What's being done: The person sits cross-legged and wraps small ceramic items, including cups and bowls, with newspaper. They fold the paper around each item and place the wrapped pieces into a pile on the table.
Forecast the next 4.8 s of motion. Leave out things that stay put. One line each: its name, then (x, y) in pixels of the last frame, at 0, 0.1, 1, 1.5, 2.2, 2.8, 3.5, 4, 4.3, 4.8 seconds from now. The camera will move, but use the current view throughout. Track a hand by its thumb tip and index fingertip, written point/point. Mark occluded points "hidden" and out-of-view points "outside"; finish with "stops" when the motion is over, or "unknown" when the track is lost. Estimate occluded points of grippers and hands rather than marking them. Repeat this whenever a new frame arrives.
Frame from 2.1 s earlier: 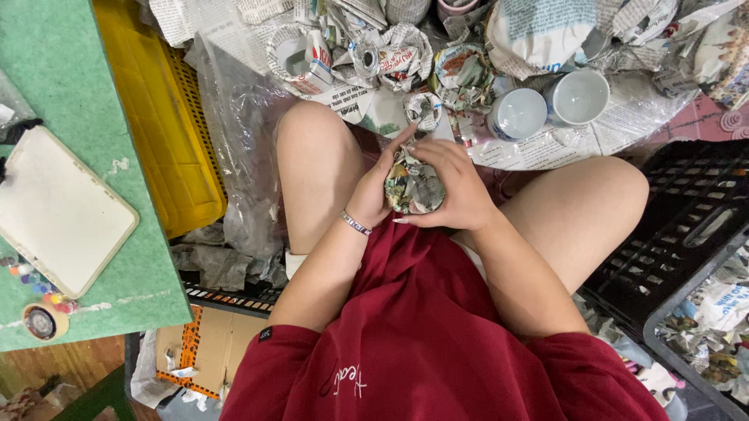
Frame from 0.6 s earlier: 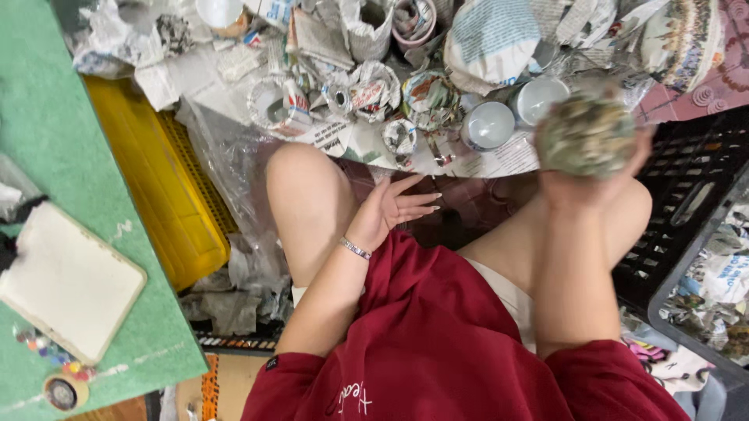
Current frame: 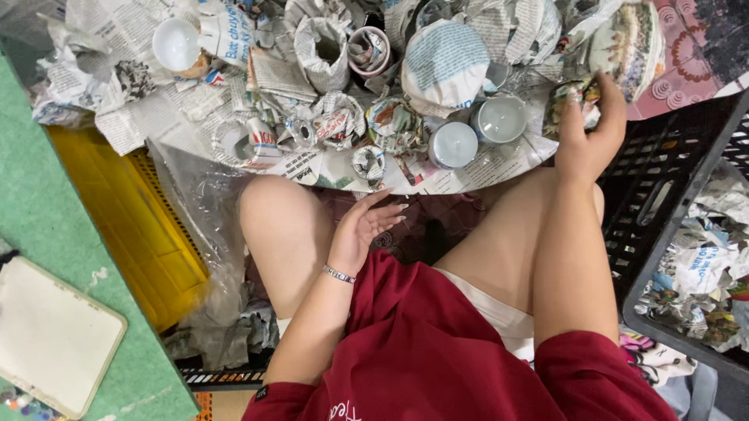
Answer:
greenish newspaper-wrapped bundle: (570, 108) (566, 107) (543, 119) (535, 119) (535, 119) (536, 118) (536, 118) (532, 119) (539, 113) (547, 114)
left hand: (363, 203)/(388, 192) (364, 203)/(387, 192) (375, 209)/(392, 196) (379, 211)/(394, 197) (379, 212)/(393, 198) (383, 213)/(396, 199) (386, 215)/(398, 199) (388, 214)/(401, 200) stops
right hand: (571, 102)/(600, 76) (566, 105)/(595, 78) (568, 99)/(564, 94) (549, 106)/(551, 102) (558, 102)/(561, 104) (571, 103)/(560, 98) (559, 97)/(571, 107) (549, 105)/(553, 105) (525, 127)/(569, 96) (556, 112)/(581, 96)

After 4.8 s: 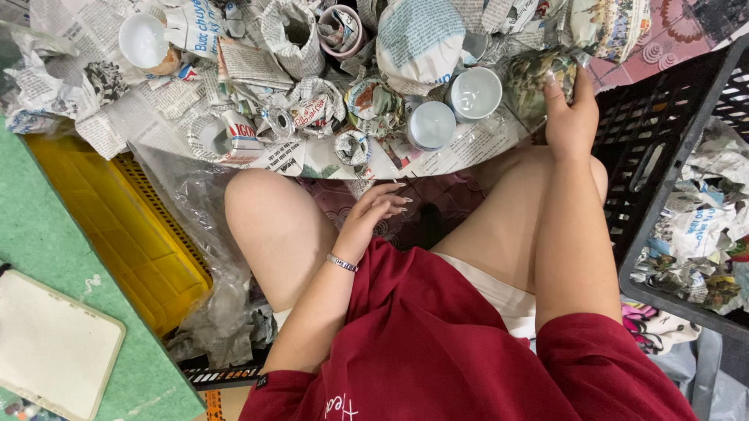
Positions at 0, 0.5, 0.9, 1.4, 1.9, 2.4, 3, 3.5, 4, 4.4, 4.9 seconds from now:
greenish newspaper-wrapped bundle: (540, 84) (529, 86) (532, 86) (522, 87) stops
left hand: (384, 202)/(396, 187) (387, 205)/(398, 189) (390, 207)/(401, 191) (388, 205)/(400, 192) (392, 208)/(398, 192) (395, 215)/(401, 196) (380, 212)/(387, 194) (380, 217)/(387, 198) (369, 213)/(379, 193) (344, 198)/(358, 177) (332, 193)/(352, 175)
right hand: (549, 81)/(575, 62) (557, 70)/(569, 68) (565, 67)/(566, 72) (565, 73)/(581, 72) (480, 113)/(489, 93) (386, 35)/outside outside outside outside outside outside

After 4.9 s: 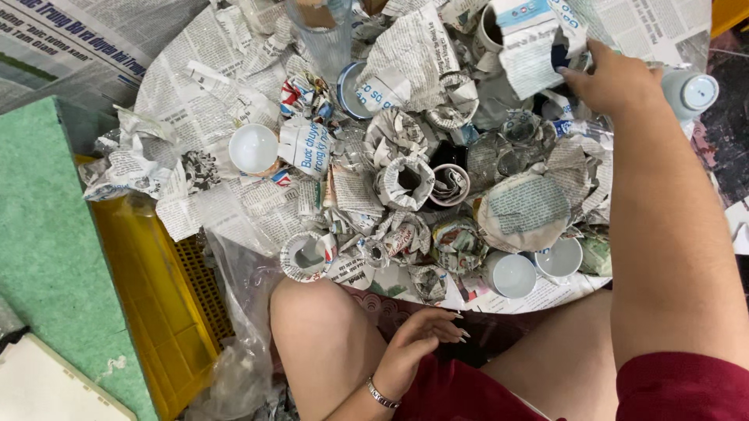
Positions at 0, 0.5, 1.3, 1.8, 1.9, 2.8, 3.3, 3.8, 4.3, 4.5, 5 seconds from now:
newspaper sheet with red and blue print: (353, 195) (353, 195) (342, 191) (438, 267) (457, 292) (436, 313) (463, 319) (462, 315) (470, 317) (477, 326) (483, 338)
left hand: (436, 338)/(451, 317) (437, 336)/(451, 313) (445, 353)/(459, 327) (445, 365)/(428, 313) (460, 372)/(422, 316) (408, 316)/(420, 314) (448, 341)/(448, 306) (443, 331)/(442, 323) (418, 324)/(415, 317) (416, 332)/(417, 325) (407, 413)/(411, 401)
right hand: (564, 78)/(592, 38) (570, 90)/(592, 60) (344, 213)/(358, 189) (487, 274)/(487, 267) (502, 310)/(507, 308) (481, 335)/(492, 312) (460, 380)/(473, 320) (478, 335)/(474, 325) (536, 298)/(521, 293) (540, 293)/(524, 290) (572, 294)/(549, 282)

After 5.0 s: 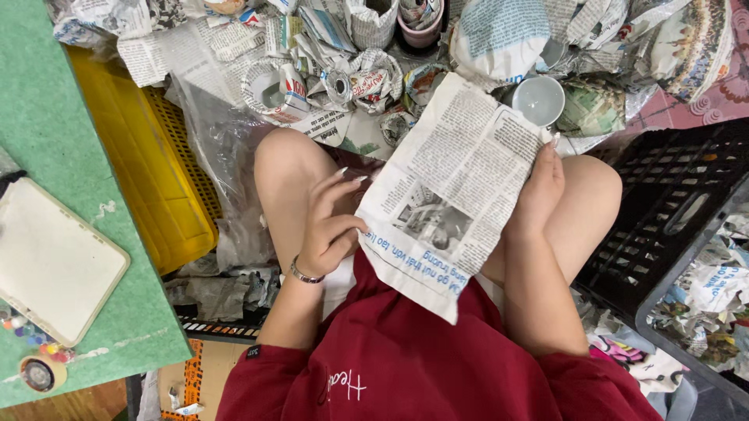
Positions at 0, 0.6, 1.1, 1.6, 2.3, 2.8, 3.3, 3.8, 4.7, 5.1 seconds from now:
newspaper sheet with red and blue print: (451, 193) (437, 210) (458, 235) (369, 223) (371, 214) (365, 206) (287, 220) (314, 213) (306, 204) (306, 204)
light blue floral ceramic bowl: outside outside outside outside outside outside (422, 165) (414, 204) (340, 233) (334, 236)
left hand: (356, 236)/(363, 229) (414, 218)/(378, 139) (411, 205)/(414, 185) (400, 196)/(404, 183) (400, 197)/(399, 184) (404, 212)/(402, 197) (265, 208)/(240, 183) (352, 236)/(333, 205) (355, 267)/(309, 230) (348, 270)/(316, 243)
right hand: (551, 148)/(530, 138) (510, 161)/(491, 155) (552, 88)/(553, 79) outside outside outside (447, 159)/(416, 143) (427, 181)/(390, 168) (351, 212)/(343, 203) (374, 189)/(379, 167)

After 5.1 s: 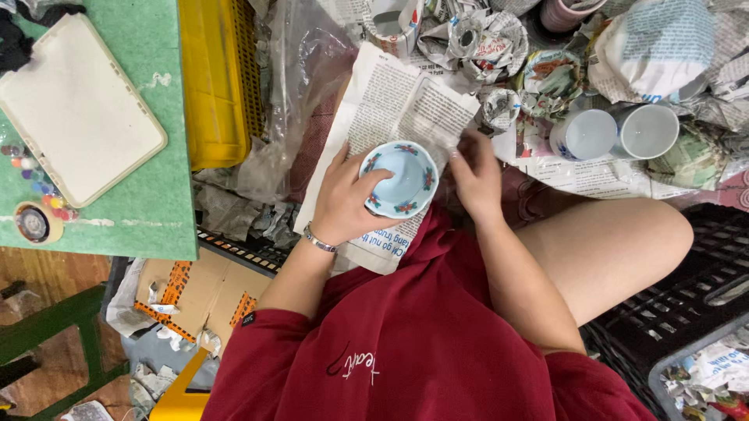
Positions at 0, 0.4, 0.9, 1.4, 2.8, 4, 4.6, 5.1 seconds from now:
newspaper sheet with red and blue print: (386, 134) (387, 130) (370, 177) (374, 177) (368, 180) (372, 156) (398, 154) (404, 153)
light blue floral ceramic bowl: (399, 179) (395, 173) (388, 179) (384, 182) (381, 173) (387, 161) (397, 174) (399, 174)
left hand: (404, 217)/(388, 176) (408, 209)/(381, 172) (401, 216)/(370, 189) (393, 217)/(363, 153) (375, 230)/(380, 227) (361, 219)/(337, 183) (379, 175)/(391, 163) (391, 177)/(375, 106)
right hand: (452, 149)/(464, 130) (447, 151)/(443, 150) (431, 190)/(432, 184) (423, 246)/(402, 193) (411, 198)/(400, 185) (422, 188)/(408, 179) (421, 196)/(402, 189) (415, 212)/(409, 204)

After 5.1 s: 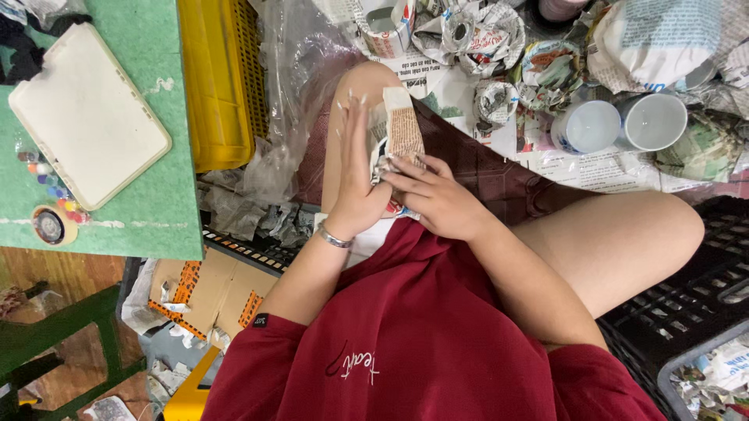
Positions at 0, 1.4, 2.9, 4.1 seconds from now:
newspaper sheet with red and blue print: (396, 152) (460, 143) (448, 186) (449, 221)
light blue floral ceramic bowl: (392, 173) (467, 150) (448, 186) (449, 221)
left hand: (386, 176)/(365, 105) (405, 155)/(388, 117) (411, 142)/(418, 162) (454, 163)/(472, 173)
right hand: (414, 210)/(406, 203) (518, 154)/(480, 120) (500, 162)/(465, 158) (454, 263)/(446, 246)

